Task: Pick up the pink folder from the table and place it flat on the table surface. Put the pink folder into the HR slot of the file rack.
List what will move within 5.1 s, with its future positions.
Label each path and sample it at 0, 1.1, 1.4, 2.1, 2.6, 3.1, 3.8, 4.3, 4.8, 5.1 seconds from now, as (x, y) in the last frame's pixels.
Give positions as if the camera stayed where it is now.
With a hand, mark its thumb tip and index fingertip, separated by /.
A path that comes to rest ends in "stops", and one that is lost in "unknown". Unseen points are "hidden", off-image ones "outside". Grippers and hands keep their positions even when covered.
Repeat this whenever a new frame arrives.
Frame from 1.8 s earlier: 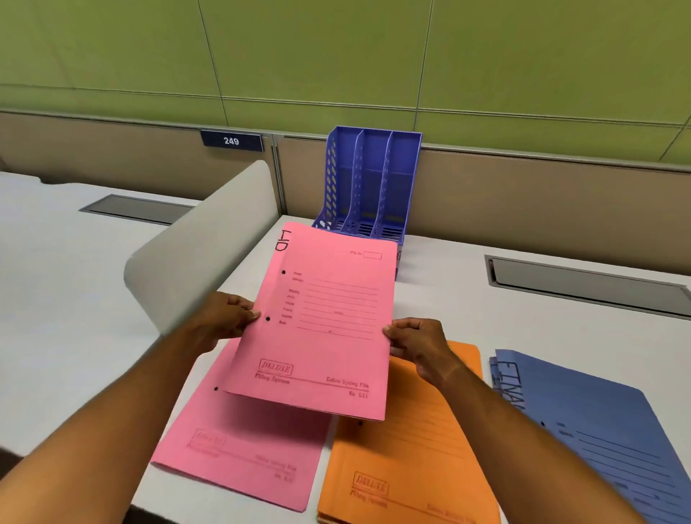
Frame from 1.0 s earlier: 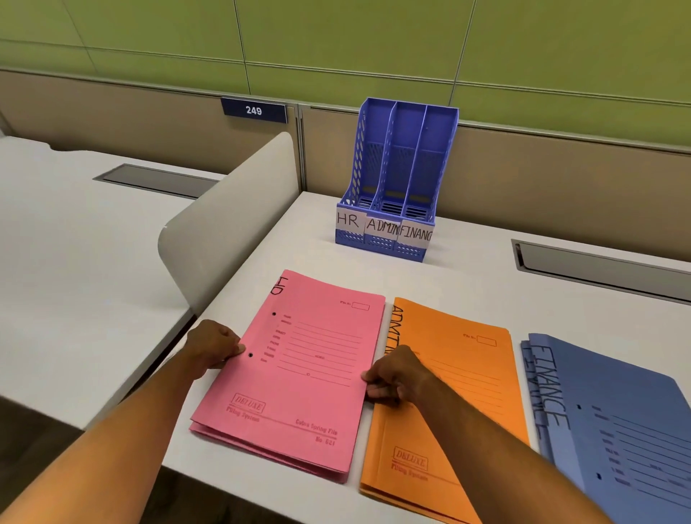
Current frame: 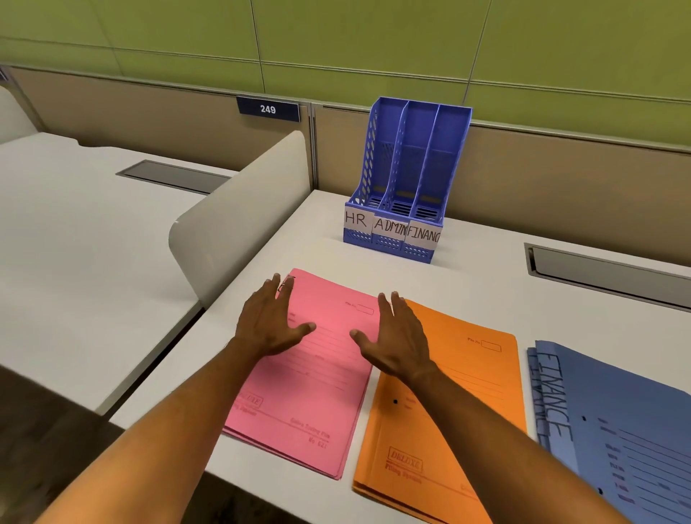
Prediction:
pink HR folder: (308, 367) (308, 360) (305, 355) (317, 237) (320, 161) (328, 108) (368, 90) (376, 108) (375, 149) (377, 143)
left hand: (313, 321)/(288, 274) (275, 326)/(269, 307) (268, 317)/(263, 311) (274, 214)/(270, 211) (281, 165)/(273, 156) (303, 138)/(293, 131) (347, 126)/(338, 123) (355, 146)/(347, 143) (357, 162)/(350, 156) (359, 160)/(346, 138)
right hand: (352, 328)/(383, 293) (312, 319)/(358, 290) (321, 310)/(363, 279) (363, 181)/(384, 145) (384, 89)/(375, 64) (378, 26)/(369, 21) (396, 6)/(385, 3) (400, 36)/(390, 35) (398, 94)/(387, 90) (387, 107)/(387, 90)

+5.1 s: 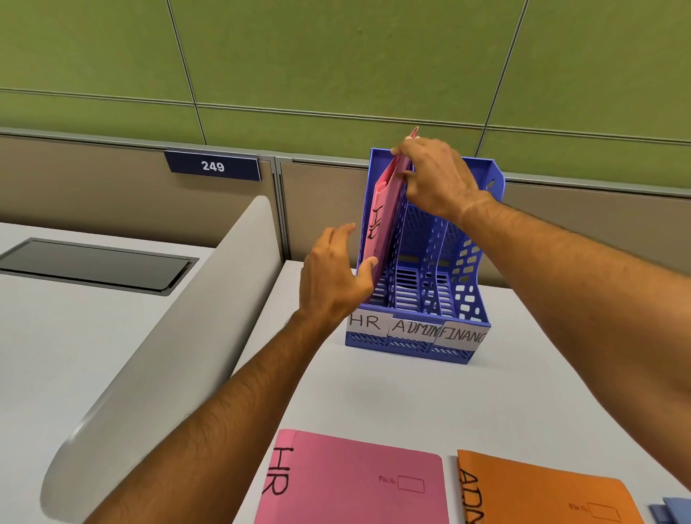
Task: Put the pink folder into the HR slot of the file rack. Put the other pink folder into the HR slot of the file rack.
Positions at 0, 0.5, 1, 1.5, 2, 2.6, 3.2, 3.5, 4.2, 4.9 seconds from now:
pink HR folder: (356, 484) (356, 484) (356, 484) (356, 484) (356, 484) outside (329, 500) (344, 437) (360, 311) (370, 223)
left hand: (376, 258)/(350, 225) (368, 271)/(327, 204) (354, 351)/(309, 272) (339, 493)/(293, 405) outside/(262, 502) outside (269, 510)/(266, 512) (276, 451)/(270, 450) (295, 361)/(281, 355) (333, 295)/(309, 276)
right hand: (404, 175)/(400, 151) (391, 232)/(418, 169) (380, 341)/(418, 269) (363, 490)/(403, 399) outside/(385, 490) outside/(375, 501) outside/(390, 448) (369, 446)/(412, 358) (463, 218)/(442, 197) (482, 58)/(443, 62)

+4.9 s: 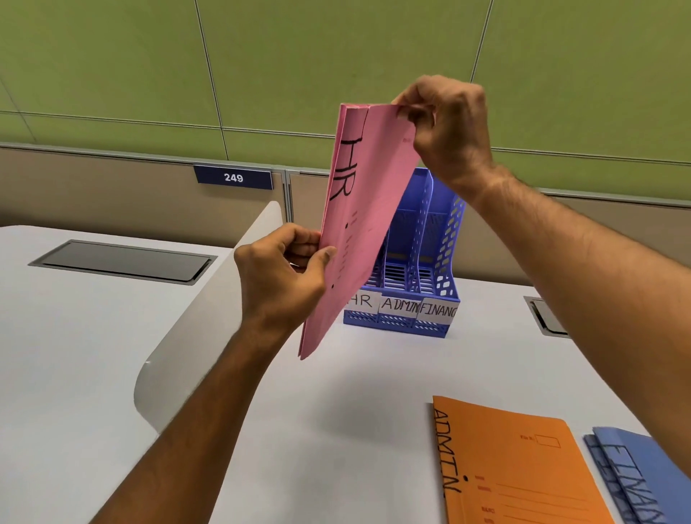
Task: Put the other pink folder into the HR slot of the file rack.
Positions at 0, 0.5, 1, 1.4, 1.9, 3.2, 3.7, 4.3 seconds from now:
pink HR folder: (362, 216) (371, 195) (377, 174) (370, 184) (370, 194) (374, 221) stops
left hand: (335, 244)/(320, 234) (358, 228)/(345, 224) (364, 206)/(353, 203) (363, 211)/(352, 208) (360, 224)/(351, 220) (363, 244)/(346, 227) (369, 279)/(338, 229) (412, 364)/(380, 307)
right hand: (421, 105)/(400, 107) (409, 99)/(395, 102) (409, 90)/(394, 89) (395, 97)/(383, 97) (397, 119)/(383, 120) (396, 194)/(386, 165) (392, 253)/(413, 210) (433, 350)/(463, 302)

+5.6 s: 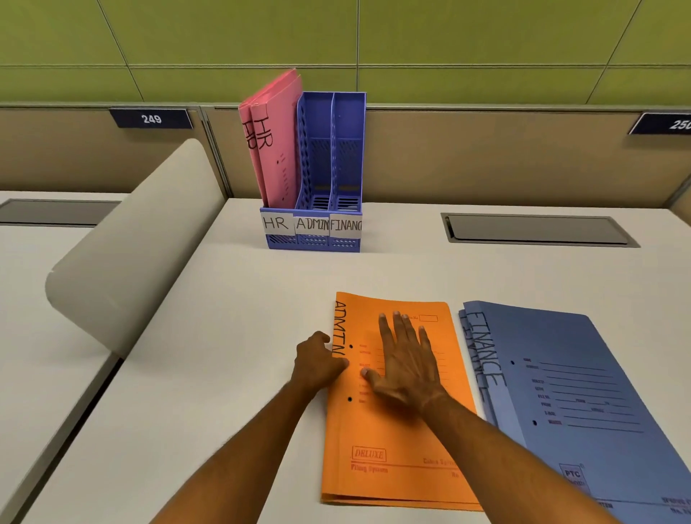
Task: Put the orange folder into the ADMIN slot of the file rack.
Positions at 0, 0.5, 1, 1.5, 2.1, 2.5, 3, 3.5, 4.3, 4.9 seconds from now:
orange ADMIN folder: (397, 394) (389, 366) (351, 259) (297, 193) (278, 130) (292, 97) (300, 99) (308, 99) (313, 150) (311, 144)
left hand: (349, 360)/(333, 342) (333, 323)/(330, 322) (290, 245)/(285, 243) (233, 188)/(227, 187) (242, 155)/(231, 153) (266, 134)/(255, 131) (281, 133)/(270, 131) (290, 136)/(279, 132) (293, 150)/(281, 136) (309, 167)/(279, 120)
right hand: (360, 366)/(385, 311) (367, 311)/(396, 263) (356, 188)/(375, 142) (332, 93)/(318, 77) (302, 13)/(287, 16) outside outside (309, 5)/(299, 7) (315, 98)/(304, 82) (312, 138)/(326, 92)

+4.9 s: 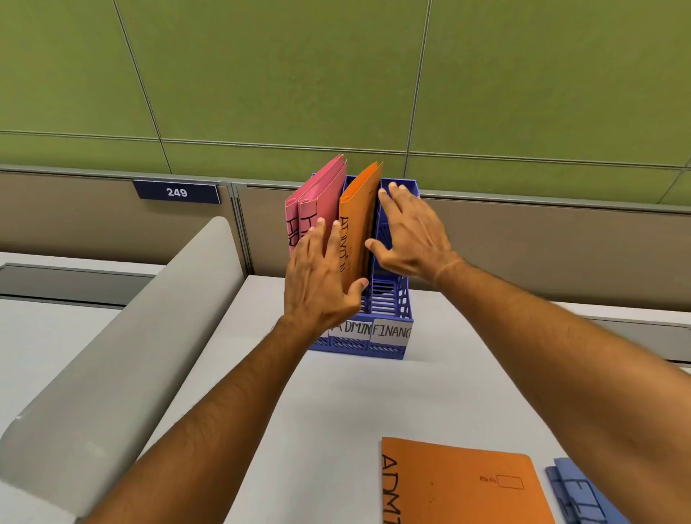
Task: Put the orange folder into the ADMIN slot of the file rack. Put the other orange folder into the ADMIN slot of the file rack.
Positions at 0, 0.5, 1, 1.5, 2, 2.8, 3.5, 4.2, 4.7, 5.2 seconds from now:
orange ADMIN folder: (461, 486) (461, 486) (461, 486) (461, 486) outside (433, 460) (374, 286) (346, 204) (357, 195) (354, 229)
left hand: (365, 279)/(333, 223) (391, 357)/(352, 282) (418, 499)/(373, 414) outside/(381, 489) outside/(380, 500) (383, 454)/(386, 445) (329, 308)/(326, 301) (322, 230)/(313, 218) (343, 225)/(333, 217) (344, 248)/(335, 236)
right hand: (369, 243)/(387, 191) (392, 339)/(422, 281) (429, 478)/(462, 406) outside/(474, 490) outside/(461, 511) (456, 429)/(481, 356) (440, 205)/(435, 184) (376, 101)/(374, 90) (380, 101)/(374, 93) (372, 159)/(366, 156)

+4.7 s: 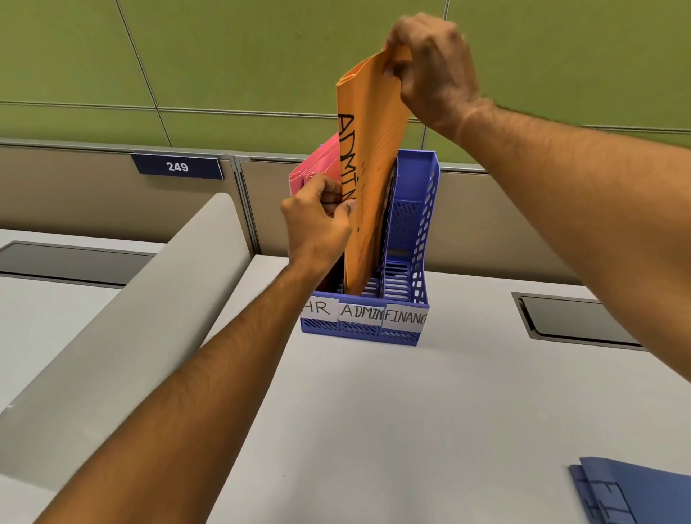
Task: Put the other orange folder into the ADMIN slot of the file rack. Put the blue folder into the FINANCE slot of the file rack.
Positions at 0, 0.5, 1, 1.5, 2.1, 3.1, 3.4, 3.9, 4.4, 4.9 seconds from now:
orange ADMIN folder: (370, 167) (366, 206) (379, 221) stops
blue FINANCE folder: (642, 495) (642, 495) (642, 495) (642, 495) (642, 495) (642, 495) (642, 495) outside outside (597, 469)
left hand: (355, 201)/(344, 192) (356, 228)/(345, 214) (367, 226)/(342, 183) (401, 261)/(357, 185) (519, 388)/(478, 288) outside outside outside outside outside
right hand: (401, 51)/(394, 41) (389, 124)/(382, 122) (387, 160)/(391, 134) (427, 234)/(450, 185) (554, 380)/(602, 321) outside outside outside outside outside

